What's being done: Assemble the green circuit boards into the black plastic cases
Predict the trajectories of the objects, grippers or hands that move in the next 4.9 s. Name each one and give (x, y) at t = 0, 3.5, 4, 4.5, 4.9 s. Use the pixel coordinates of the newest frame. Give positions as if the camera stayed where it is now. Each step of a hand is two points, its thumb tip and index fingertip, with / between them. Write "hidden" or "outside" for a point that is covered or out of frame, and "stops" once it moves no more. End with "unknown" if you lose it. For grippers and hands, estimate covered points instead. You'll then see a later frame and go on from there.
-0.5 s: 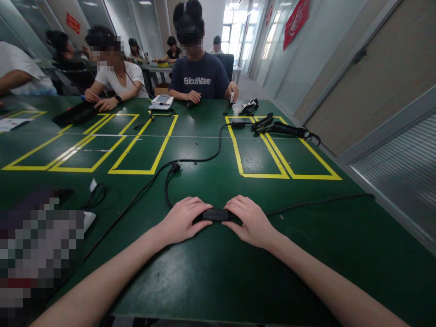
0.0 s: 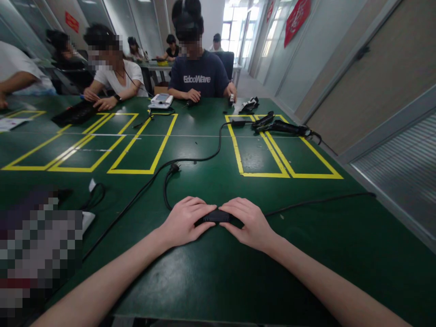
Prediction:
green circuit board with black power cord: (217, 216) (325, 178) (321, 177) (316, 177) (223, 228)
black plastic case top half: (217, 214) (332, 173) (321, 173) (310, 174) (217, 216)
black plastic case bottom half: (217, 221) (320, 183) (313, 181) (306, 180) (220, 244)
left hand: (215, 223)/(216, 208) (206, 225)/(213, 221) (206, 225)/(213, 221) (206, 225)/(213, 220) (212, 235)/(217, 215)
right hand: (220, 222)/(217, 213) (339, 176)/(338, 178) unknown

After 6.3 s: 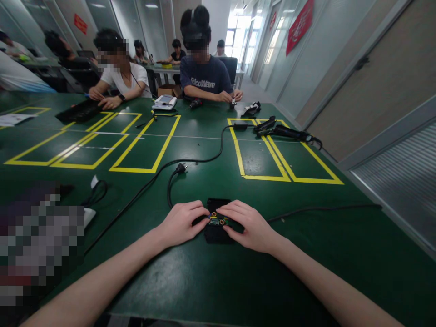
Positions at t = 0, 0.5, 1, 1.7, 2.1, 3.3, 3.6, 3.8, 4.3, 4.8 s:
black plastic case top half: (218, 203) (218, 203) (218, 203) (218, 203) (218, 203) (218, 203) (218, 198) (218, 199) (220, 203) (220, 212)
black plastic case bottom half: (218, 235) (218, 235) (218, 235) (218, 235) (220, 220) (218, 221) stops
left hand: (208, 219)/(209, 219) (206, 214)/(209, 209) (205, 209)/(203, 209) (204, 225)/(199, 227) (204, 216)/(202, 215) (202, 212)/(205, 217) (204, 217)/(210, 201) (207, 225)/(212, 203) (205, 223)/(214, 196) (207, 223)/(215, 211)
right hand: (225, 225)/(213, 216) (223, 222)/(212, 211) (235, 212)/(231, 212) (234, 226)/(233, 228) (232, 217)/(231, 217) (234, 218)/(228, 217) (229, 218)/(222, 198) (228, 216)/(219, 206) (233, 206)/(225, 204) (231, 214)/(224, 209)

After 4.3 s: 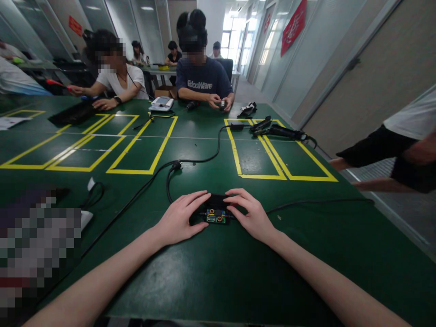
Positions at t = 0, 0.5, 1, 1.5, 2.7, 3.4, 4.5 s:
green circuit board with black power cord: (216, 216) (216, 216) (215, 220) (215, 223) (218, 229) (214, 222) (217, 222)
black plastic case top half: (216, 202) (216, 211) (215, 215) (215, 220) (218, 226) (213, 219) (219, 218)
black plastic case bottom half: (217, 223) (217, 223) (215, 224) (215, 227) stops
left hand: (203, 223)/(211, 195) (204, 223)/(212, 211) (204, 224)/(214, 208) (204, 229)/(213, 218) (218, 235)/(222, 219) (218, 239)/(215, 213) (214, 225)/(212, 219)
right hand: (230, 205)/(223, 204) (228, 213)/(221, 209) (225, 224)/(222, 221) (224, 230)/(212, 218) (214, 239)/(217, 224) (228, 225)/(214, 218) (217, 236)/(207, 221)

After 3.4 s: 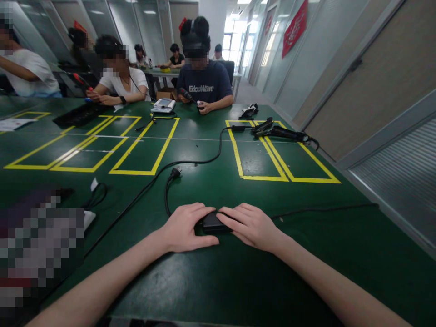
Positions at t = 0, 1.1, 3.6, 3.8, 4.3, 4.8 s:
green circuit board with black power cord: (217, 223) (220, 223) (316, 184) (316, 185) (318, 180) (293, 193)
black plastic case top half: (215, 220) (220, 220) (323, 176) (323, 179) hidden hidden
black plastic case bottom half: (217, 230) (220, 230) (312, 188) (312, 188) (312, 185) (290, 197)
left hand: (220, 240)/(216, 214) (216, 226)/(214, 220) (208, 235)/(212, 225) stops
right hand: (230, 227)/(215, 219) (219, 237)/(208, 222) (333, 176)/(328, 180) (331, 179)/(329, 179) (323, 177)/(332, 174) unknown

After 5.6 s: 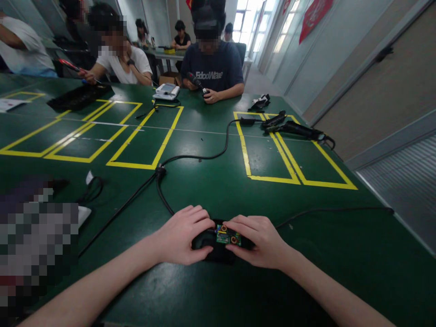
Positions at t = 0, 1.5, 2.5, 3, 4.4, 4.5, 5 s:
green circuit board with black power cord: (228, 236) (222, 235) (221, 224) (224, 221) (220, 228) stops
black plastic case top half: (217, 224) (218, 204) stops
black plastic case bottom half: (221, 254) (216, 250) (216, 250) (216, 250) (220, 236) stops
left hand: (210, 248)/(212, 233) (207, 239)/(209, 223) (198, 223)/(199, 220) (200, 216)/(196, 222) (201, 225)/(208, 225) (201, 226)/(207, 228) (204, 224)/(209, 202)
right hand: (228, 245)/(223, 229) (224, 243)/(218, 227) (241, 229)/(238, 227) (244, 221)/(238, 224) (235, 237)/(235, 234) (235, 236)/(234, 234) (241, 218)/(231, 206)

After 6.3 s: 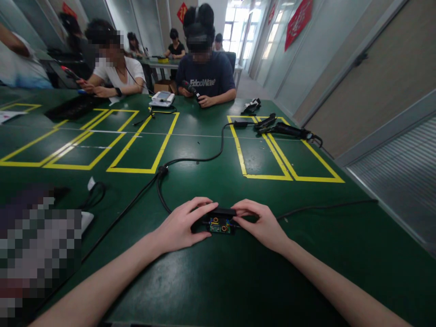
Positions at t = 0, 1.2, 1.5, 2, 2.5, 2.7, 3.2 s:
black plastic case top half: (222, 213) (220, 223) (220, 224) (224, 227) (226, 227) (222, 226) (225, 229)
left hand: (205, 232)/(219, 205) (210, 233)/(215, 220) (210, 230)/(213, 221) (215, 230)/(214, 224) (221, 234)/(223, 221) (224, 241)/(222, 212) (221, 237)/(220, 222)
right hand: (233, 216)/(230, 214) (231, 233)/(221, 221) (228, 235)/(218, 219) (226, 234)/(218, 219) (223, 236)/(221, 220) (226, 234)/(219, 220) (226, 238)/(219, 221)

